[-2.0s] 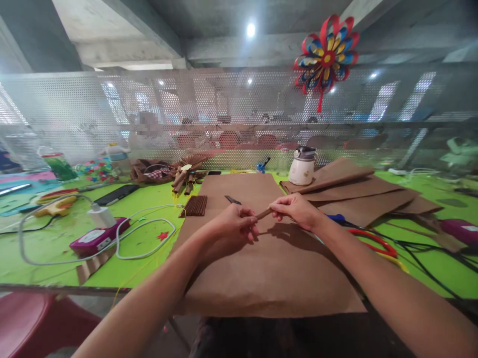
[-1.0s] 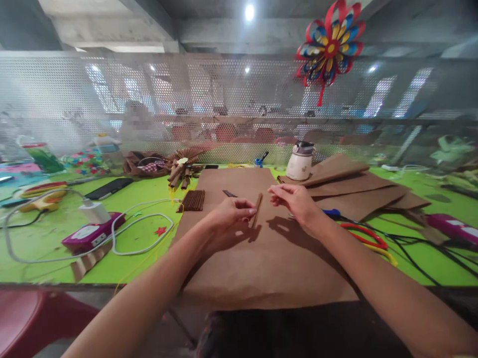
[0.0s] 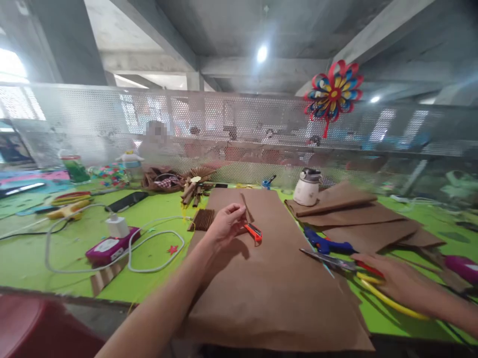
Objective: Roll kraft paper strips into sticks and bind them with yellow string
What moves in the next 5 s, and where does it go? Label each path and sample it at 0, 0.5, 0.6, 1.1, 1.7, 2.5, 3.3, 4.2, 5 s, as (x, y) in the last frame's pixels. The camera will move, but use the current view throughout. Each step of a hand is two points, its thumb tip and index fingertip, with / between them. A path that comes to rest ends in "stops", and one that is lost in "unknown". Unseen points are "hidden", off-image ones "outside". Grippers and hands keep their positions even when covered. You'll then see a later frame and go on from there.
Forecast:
narrow pleated kraft paper strip: (246, 208) (237, 200) (234, 198) (234, 195) (234, 195) (236, 196) (238, 200) (246, 207) (250, 208)
scissors with red and yellow handles: (358, 272) (287, 238) (278, 235) (276, 235) (277, 238) stops
left hand: (248, 209)/(245, 212) (237, 201)/(235, 202) (234, 200)/(231, 200) (236, 200)/(231, 199) (236, 200)/(232, 199) (237, 201)/(234, 200) (239, 203)/(236, 202) (247, 208)/(244, 209) (252, 209)/(249, 212)
right hand: (371, 277)/(350, 260) (277, 246)/(277, 229) (267, 247)/(267, 229) (267, 246)/(266, 230) (268, 249)/(268, 231) (267, 249)/(269, 232) (270, 245)/(269, 234) (269, 250)/(267, 236) (271, 245)/(267, 233)

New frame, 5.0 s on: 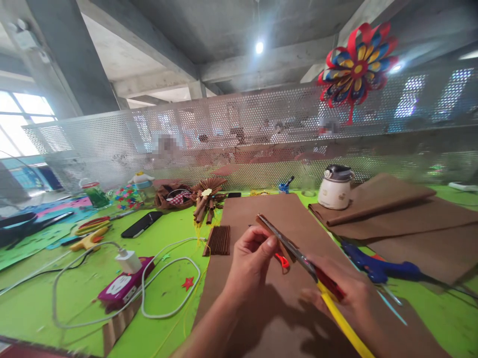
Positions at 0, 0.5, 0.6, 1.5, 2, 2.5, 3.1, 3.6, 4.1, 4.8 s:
narrow pleated kraft paper strip: (275, 238) (276, 238) (276, 238) (277, 240) (277, 240) (290, 251) (300, 265) (305, 270) (304, 269) (304, 255)
scissors with red and yellow handles: (320, 280) (319, 280) (319, 280) (326, 268) (346, 249) (374, 293) (399, 325) stops
left hand: (278, 240)/(275, 242) (279, 241)/(275, 243) (279, 241)/(275, 243) (278, 241)/(273, 243) (277, 242)/(276, 240) (289, 251)/(292, 245) (303, 261)/(311, 267) (311, 264)/(316, 270) (306, 260)/(309, 268) (304, 254)/(308, 259)
right hand: (310, 284)/(300, 263) (309, 284)/(300, 262) (310, 283)/(301, 263) (314, 272)/(311, 252) (342, 255)/(338, 243) (360, 275)/(351, 262) (303, 246)/(306, 250) (314, 254)/(313, 255) (316, 255)/(314, 256) (319, 254)/(311, 246)

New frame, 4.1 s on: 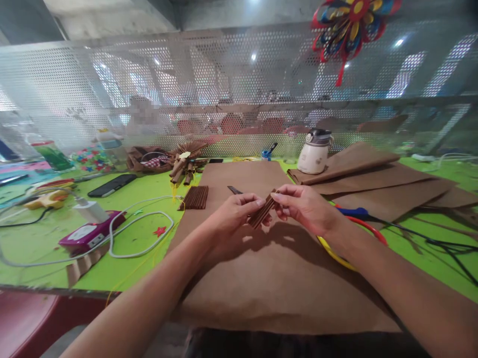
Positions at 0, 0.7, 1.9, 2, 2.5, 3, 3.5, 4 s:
narrow pleated kraft paper strip: (263, 211) (265, 199) (266, 197) stops
left hand: (266, 202)/(269, 211) (264, 198)/(269, 204) (261, 197)/(262, 201) stops
right hand: (275, 197)/(275, 200) (278, 196)/(273, 192) (278, 193)/(274, 184) stops

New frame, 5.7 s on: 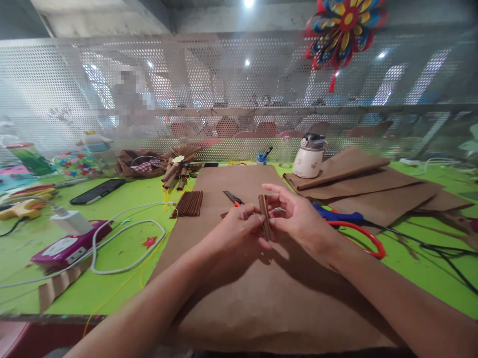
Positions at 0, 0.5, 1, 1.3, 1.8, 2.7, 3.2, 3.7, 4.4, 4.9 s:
narrow pleated kraft paper strip: (266, 218) (264, 218) (270, 226) (267, 226) (267, 228) (266, 226) (266, 226) (265, 230) (253, 213) (223, 187)
left hand: (273, 219)/(277, 225) (273, 218)/(275, 224) (273, 226)/(272, 235) (276, 225)/(269, 236) (277, 226)/(271, 235) (274, 222)/(267, 233) (268, 226)/(263, 239) (268, 224)/(269, 235) (251, 209)/(253, 217) (222, 187)/(221, 190)
right hand: (268, 222)/(261, 189) (266, 220)/(259, 195) (267, 209)/(265, 199) (266, 211)/(264, 200) (265, 214)/(263, 201) (266, 211)/(265, 199) (266, 213)/(261, 200) (264, 213)/(259, 201) (296, 190)/(291, 190) unknown

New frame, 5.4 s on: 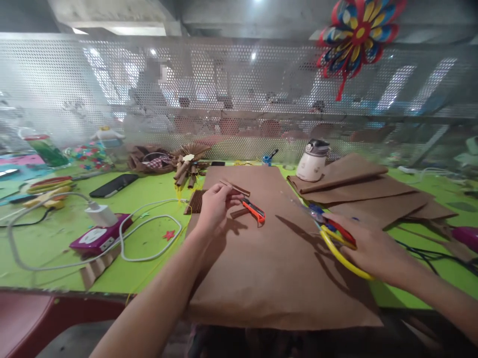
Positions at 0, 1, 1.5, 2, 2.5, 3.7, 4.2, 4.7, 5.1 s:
narrow pleated kraft paper strip: (235, 187) (240, 191) (242, 192) (244, 194) (251, 197) (253, 201) stops
left hand: (234, 188)/(232, 191) (238, 192)/(237, 194) (241, 194)/(240, 197) (241, 194)/(240, 197) (246, 197)/(246, 200) (251, 198)/(250, 203) (254, 201)/(253, 205) stops

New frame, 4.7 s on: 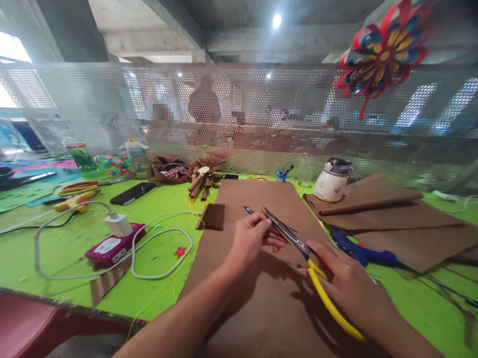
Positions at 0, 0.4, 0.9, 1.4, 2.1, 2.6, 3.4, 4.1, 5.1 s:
narrow pleated kraft paper strip: (277, 223) (277, 222) (276, 223) (277, 223) (257, 210) (243, 207) (254, 213) (275, 224) (274, 221)
scissors with red and yellow handles: (312, 259) (312, 259) (312, 257) (312, 258) (320, 237) (314, 250) (321, 253) stops
wider pleated kraft paper piece: (258, 234) (258, 234) (258, 234) (258, 234) (258, 234) (258, 234) (267, 216) (293, 239) (292, 233)
left hand: (275, 221)/(274, 228) (275, 222)/(274, 228) (275, 223)/(274, 229) (275, 223)/(274, 228) (259, 220)/(260, 217) (250, 214)/(252, 215) (256, 225)/(258, 225) (295, 237)/(292, 241) (291, 231)/(293, 230)
right hand: (308, 267)/(303, 247) (308, 270)/(303, 248) (308, 267)/(306, 245) (308, 269)/(304, 247) (313, 241)/(314, 239) (297, 242)/(300, 235) (278, 215)/(281, 220) (296, 229)/(290, 235) (294, 228)/(285, 226)

